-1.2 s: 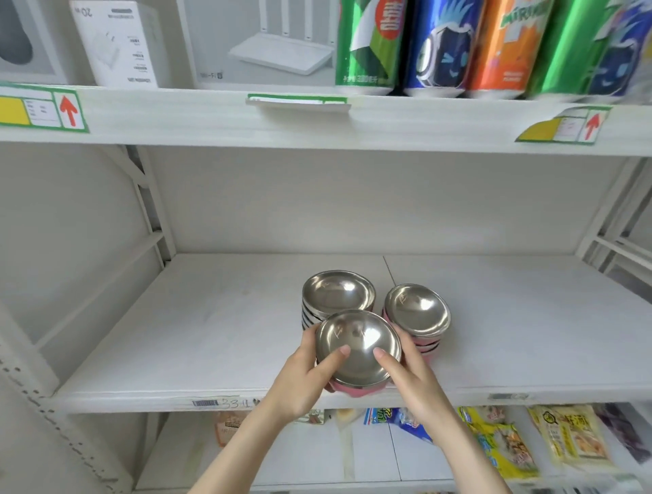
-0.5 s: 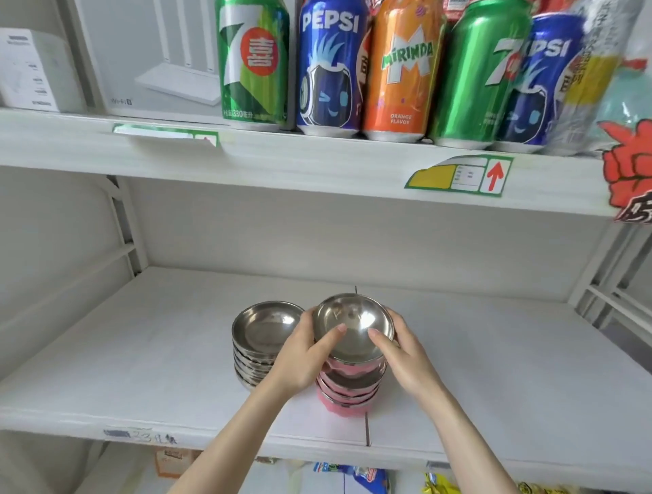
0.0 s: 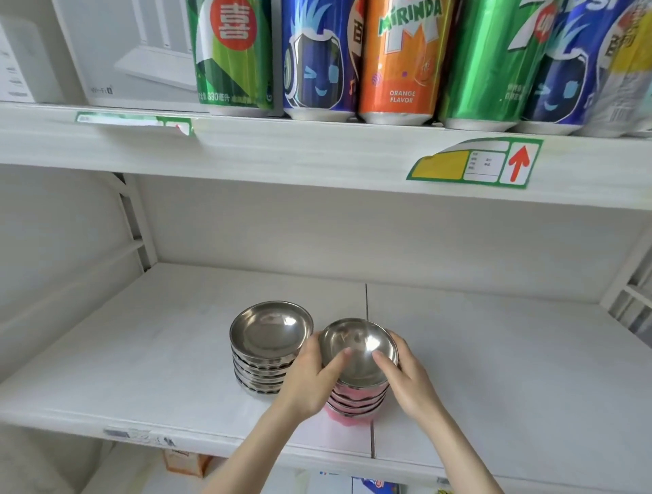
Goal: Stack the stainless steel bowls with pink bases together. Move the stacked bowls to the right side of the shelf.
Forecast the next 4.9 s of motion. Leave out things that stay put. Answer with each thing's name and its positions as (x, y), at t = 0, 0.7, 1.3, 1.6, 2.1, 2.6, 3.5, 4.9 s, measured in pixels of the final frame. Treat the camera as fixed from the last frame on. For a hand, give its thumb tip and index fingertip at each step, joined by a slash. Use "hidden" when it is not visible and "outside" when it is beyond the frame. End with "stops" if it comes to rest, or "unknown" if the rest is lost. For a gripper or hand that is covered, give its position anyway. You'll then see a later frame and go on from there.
steel bowl with pink base: (358, 355) (358, 361) (358, 361) (358, 361) (357, 352) (374, 357) outside outside
stack of pink-based steel bowls: (356, 402) (356, 402) (356, 402) (356, 402) (358, 398) (373, 405) (630, 467) outside
left hand: (349, 346)/(337, 334) (349, 365)/(316, 323) (357, 436)/(318, 373) (350, 400)/(312, 362) (343, 370)/(329, 344) (364, 380)/(338, 349) outside outside
right hand: (374, 351)/(378, 329) (379, 364)/(403, 324) (405, 423)/(434, 370) (387, 399)/(405, 369) (374, 376)/(370, 351) (395, 384)/(385, 354) outside outside

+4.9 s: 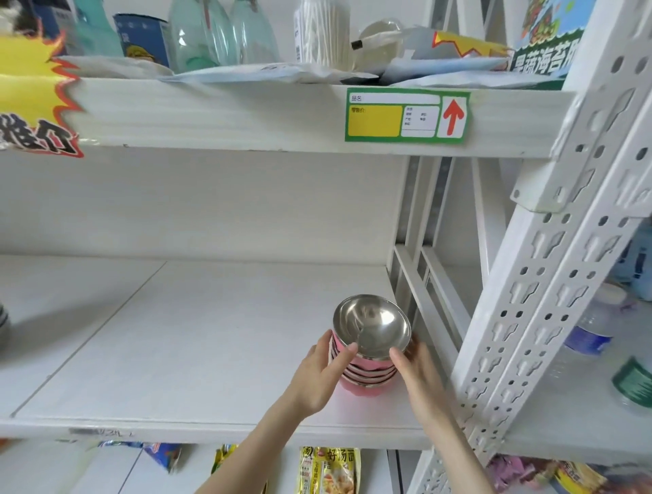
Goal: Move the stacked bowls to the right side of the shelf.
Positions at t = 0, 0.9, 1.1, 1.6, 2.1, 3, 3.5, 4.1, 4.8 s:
stack of pink-based steel bowls: (366, 374) (383, 360) stops
stack of plain steel bowls: (3, 328) (3, 328) (3, 328) (3, 328) (3, 328) outside (3, 319) (72, 328) (193, 338)
left hand: (358, 343)/(350, 327) (166, 398)/(160, 347) (115, 391)/(114, 340) outside outside outside outside outside (90, 337)/(118, 320)
right hand: (386, 351)/(393, 324) (226, 394)/(272, 337) (165, 385)/(212, 327) outside/(56, 331) outside outside outside (25, 318)/(66, 327) (182, 332)/(196, 336)

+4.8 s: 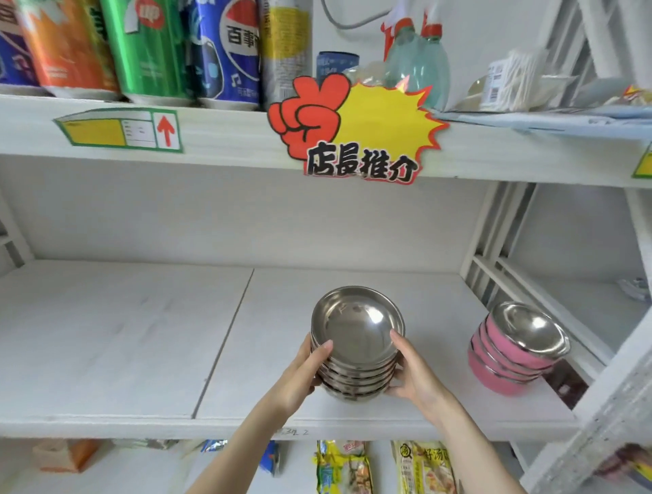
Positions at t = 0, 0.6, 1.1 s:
stack of plain steel bowls: (357, 341) (434, 337) (434, 338)
left hand: (330, 339)/(330, 324) (422, 333)/(412, 315) (421, 333)/(411, 320)
right hand: (388, 335)/(372, 339) (461, 331)/(441, 331) (455, 331)/(438, 332)

